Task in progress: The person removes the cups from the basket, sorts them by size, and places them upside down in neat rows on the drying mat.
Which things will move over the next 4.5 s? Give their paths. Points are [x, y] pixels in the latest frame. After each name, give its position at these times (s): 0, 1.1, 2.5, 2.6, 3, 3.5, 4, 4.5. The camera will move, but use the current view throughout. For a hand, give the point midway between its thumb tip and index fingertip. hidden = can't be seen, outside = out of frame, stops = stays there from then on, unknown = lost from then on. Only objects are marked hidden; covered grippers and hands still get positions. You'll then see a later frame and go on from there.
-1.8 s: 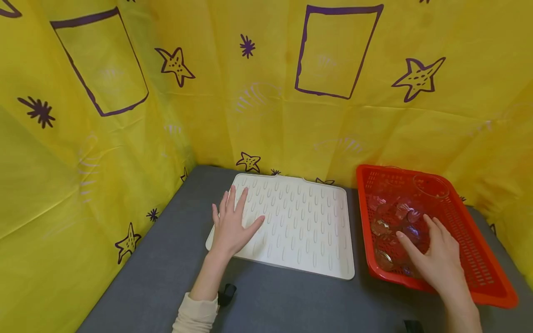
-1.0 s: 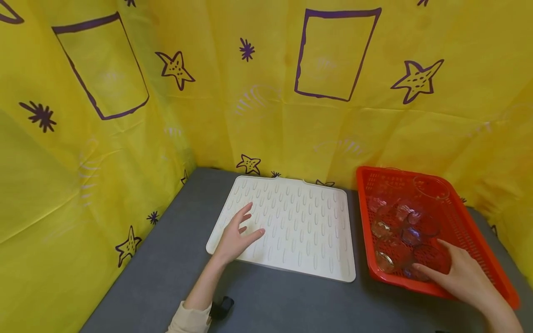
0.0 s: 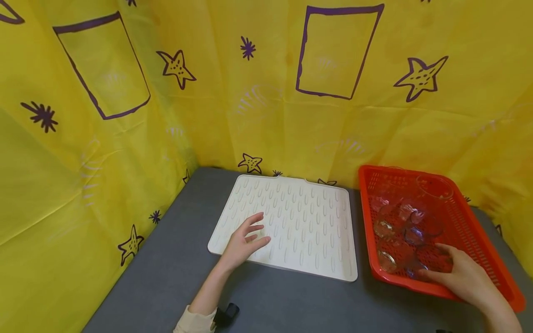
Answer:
blue-gray glass tumbler: [426, 263] [444, 243] [323, 245] [319, 246] [312, 249] [313, 251] [309, 245] [309, 247]
left hand: [264, 227] [268, 233] [301, 247] [302, 248] [307, 252] [308, 253] [305, 247] [304, 248]
right hand: [430, 258] [443, 235] [317, 242] [314, 244] [307, 248] [308, 250] stops

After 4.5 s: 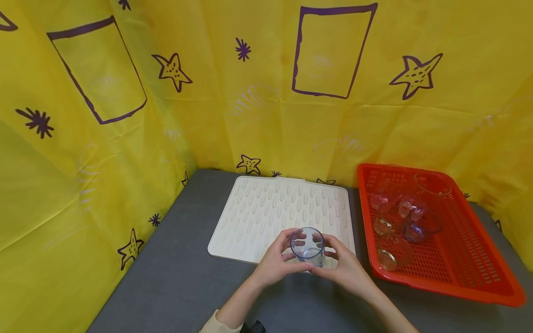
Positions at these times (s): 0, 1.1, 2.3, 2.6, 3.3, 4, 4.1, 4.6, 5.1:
blue-gray glass tumbler: [308, 247] [309, 256] [303, 234] [296, 224] [278, 201] [263, 186] [261, 185] stops
left hand: [303, 248] [303, 253] [287, 232] [256, 208] [221, 195] stops
right hand: [309, 253] [308, 261] [310, 232] [302, 220] [281, 197] [262, 181] [260, 180] stops

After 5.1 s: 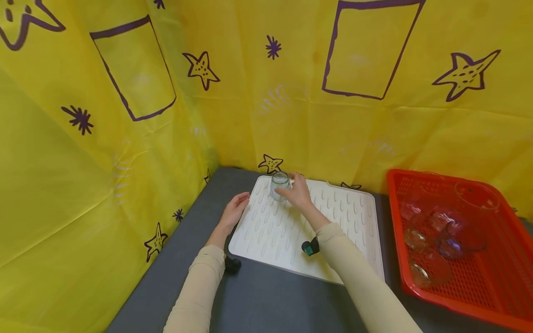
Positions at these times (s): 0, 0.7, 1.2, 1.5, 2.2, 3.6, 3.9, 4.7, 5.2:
yellow-green glass tumbler: [430, 271] [430, 271] [430, 271] [430, 271] [435, 266] [447, 252] [448, 238] [367, 247] [351, 254]
left hand: [245, 197] [245, 197] [245, 197] [245, 197] [245, 197] [265, 191] [287, 199] [338, 248] [343, 255]
right hand: [280, 182] [322, 186] [408, 221] [434, 243] [430, 262] [440, 245] [445, 231] [361, 243] [343, 252]

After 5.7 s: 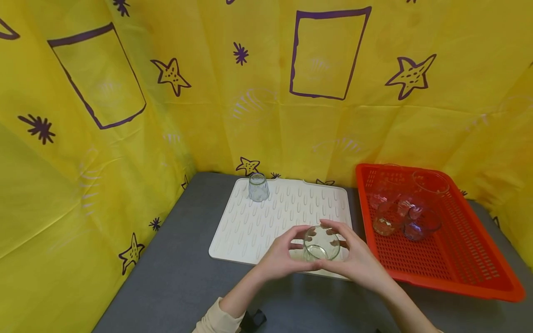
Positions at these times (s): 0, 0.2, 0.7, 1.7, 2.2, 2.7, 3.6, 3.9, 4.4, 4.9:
yellow-green glass tumbler: [321, 244] [316, 240] [314, 237] [315, 247] [316, 246] [316, 239] [309, 234] [307, 226] [300, 206] [289, 195]
left hand: [315, 247] [311, 243] [308, 239] [309, 243] [304, 241] [299, 234] [284, 226] [255, 212] [219, 211] [220, 217]
right hand: [315, 243] [320, 242] [316, 245] [315, 253] [316, 249] [319, 242] [313, 234] [311, 225] [301, 204] [290, 192]

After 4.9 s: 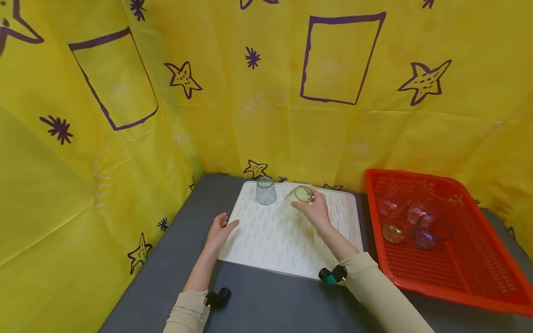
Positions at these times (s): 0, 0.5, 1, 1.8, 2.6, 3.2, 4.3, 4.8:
right hand: [298, 196] [290, 191] [287, 190] [295, 189] [326, 197] [394, 199] [446, 222] [433, 232]

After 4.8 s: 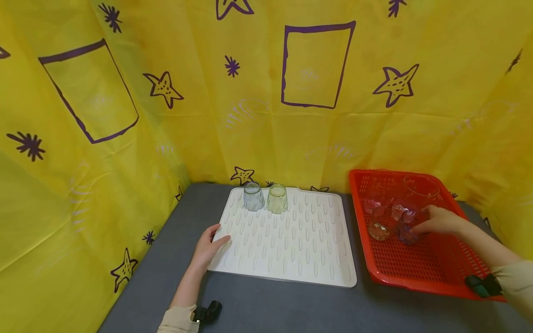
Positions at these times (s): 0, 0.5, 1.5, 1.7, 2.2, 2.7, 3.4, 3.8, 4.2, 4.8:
blue-gray glass tumbler: [414, 229] [419, 227] [419, 212] [407, 210] [361, 216] [338, 226] [321, 236] [313, 242] [307, 245] [301, 243]
left hand: [220, 233] [220, 233] [220, 233] [220, 233] [220, 233] [222, 231] [280, 238] [295, 245] [301, 249] [297, 246]
right hand: [413, 228] [424, 221] [418, 208] [407, 204] [364, 211] [337, 221] [318, 233] [309, 239] [303, 245] [307, 243]

